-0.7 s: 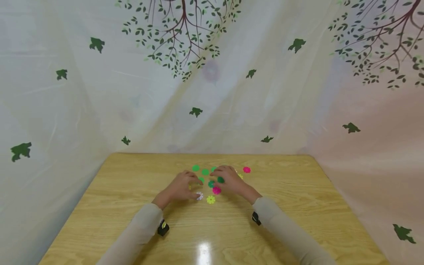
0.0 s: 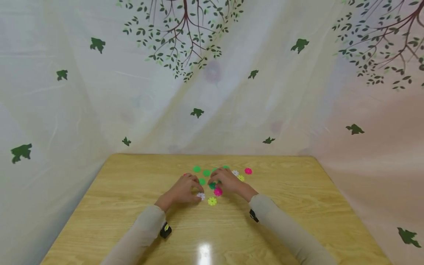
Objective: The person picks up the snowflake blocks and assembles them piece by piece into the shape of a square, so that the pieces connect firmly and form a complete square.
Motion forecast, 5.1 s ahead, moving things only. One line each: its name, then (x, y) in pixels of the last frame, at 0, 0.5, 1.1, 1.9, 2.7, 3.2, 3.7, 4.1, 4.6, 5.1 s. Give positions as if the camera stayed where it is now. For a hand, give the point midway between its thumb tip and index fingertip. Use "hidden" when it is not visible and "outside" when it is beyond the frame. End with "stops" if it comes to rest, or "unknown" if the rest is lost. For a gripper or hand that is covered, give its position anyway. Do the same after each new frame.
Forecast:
white snowflake block: (201, 197) (202, 193) (204, 188) (205, 170) (210, 165) (210, 164) (207, 164) (201, 164) stops
dark green snowflake block: (213, 185) (212, 185) (210, 185) (211, 168) (215, 163) (214, 161) (210, 162) (207, 162) stops
left hand: (203, 196) (204, 193) (206, 187) (204, 168) (211, 164) (210, 162) (207, 161) (201, 160) stops
right hand: (212, 185) (210, 186) (210, 185) (212, 167) (217, 162) (216, 161) (212, 160) (215, 166) (215, 171) (215, 173)

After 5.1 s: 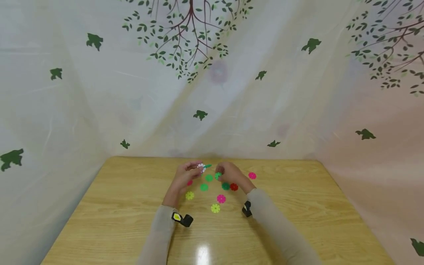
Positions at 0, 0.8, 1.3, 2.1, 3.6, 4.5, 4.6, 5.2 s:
light green snowflake block: (219, 176) (220, 175) (221, 166) (218, 165) stops
left hand: (203, 165) (203, 166) (204, 168) (205, 167) (207, 168) (210, 167) stops
right hand: (218, 177) (220, 172) (223, 164) (219, 163) stops

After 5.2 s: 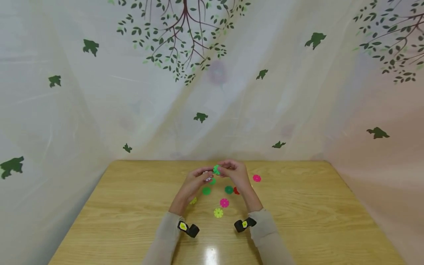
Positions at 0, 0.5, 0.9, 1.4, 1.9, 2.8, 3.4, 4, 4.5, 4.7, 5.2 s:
white snowflake block: (208, 177) (199, 172) (193, 171) (189, 169) (189, 169) (191, 171) (193, 172) stops
light green snowflake block: (217, 170) (213, 170) (208, 169) (204, 167) (203, 167) (204, 169) (207, 171) stops
dark green snowflake block: (229, 190) (229, 190) (229, 190) (229, 190) (227, 189) (224, 186) (218, 169) (214, 169) stops
left hand: (214, 170) (212, 169) (207, 166) (202, 164) (201, 164) (205, 168) (207, 169) stops
right hand: (219, 166) (217, 167) (215, 171) (228, 186) (227, 190) (224, 184) (220, 168) stops

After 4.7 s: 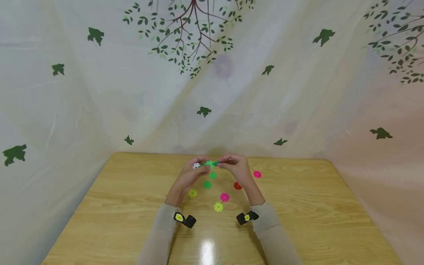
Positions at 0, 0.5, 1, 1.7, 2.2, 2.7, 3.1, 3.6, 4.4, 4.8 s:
dark green snowflake block: (216, 163) (217, 164) (218, 164) (214, 163) (210, 161) (209, 162) (207, 163) (211, 164) (214, 167) (215, 167)
red snowflake block: (238, 185) (238, 185) (238, 185) (238, 185) (238, 185) (237, 185) (236, 185) (234, 185) (224, 163) (223, 164)
right hand: (218, 163) (220, 163) (218, 164) (216, 162) (228, 164) (238, 184) (236, 186) (234, 184) (224, 161) (223, 162)

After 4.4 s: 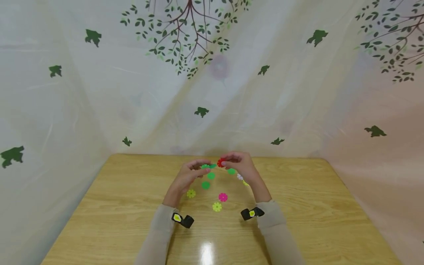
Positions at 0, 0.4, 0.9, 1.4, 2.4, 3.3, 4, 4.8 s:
light green snowflake block: (205, 167) (205, 167) (204, 168) (205, 167) (206, 167) (205, 167) (207, 172) (212, 172)

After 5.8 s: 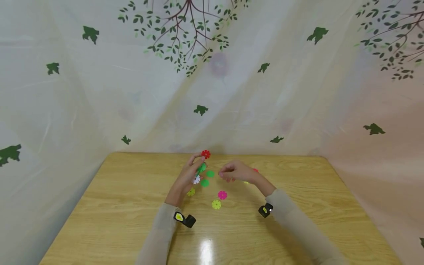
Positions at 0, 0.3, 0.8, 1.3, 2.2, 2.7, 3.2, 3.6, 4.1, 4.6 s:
white snowflake block: (197, 180) (195, 180) (196, 181) (198, 181) (199, 182) (200, 182) (200, 183) (200, 182) (203, 185) (203, 190)
dark green snowflake block: (199, 174) (198, 173) (198, 174) (200, 175) (202, 175) (202, 175) (202, 177) (202, 176) (205, 178) (205, 182)
light green snowflake block: (202, 168) (201, 168) (201, 168) (203, 169) (205, 169) (206, 170) (206, 171) (206, 171) (209, 172) (207, 176)
pink snowflake block: (223, 195) (223, 195) (222, 193) (217, 164) (217, 158) (217, 159) (217, 160) (217, 160) (217, 160) (213, 163)
right hand: (221, 175) (222, 190) (222, 194) (219, 163) (218, 159) (217, 160) (218, 161) (217, 161) (219, 162) (213, 163)

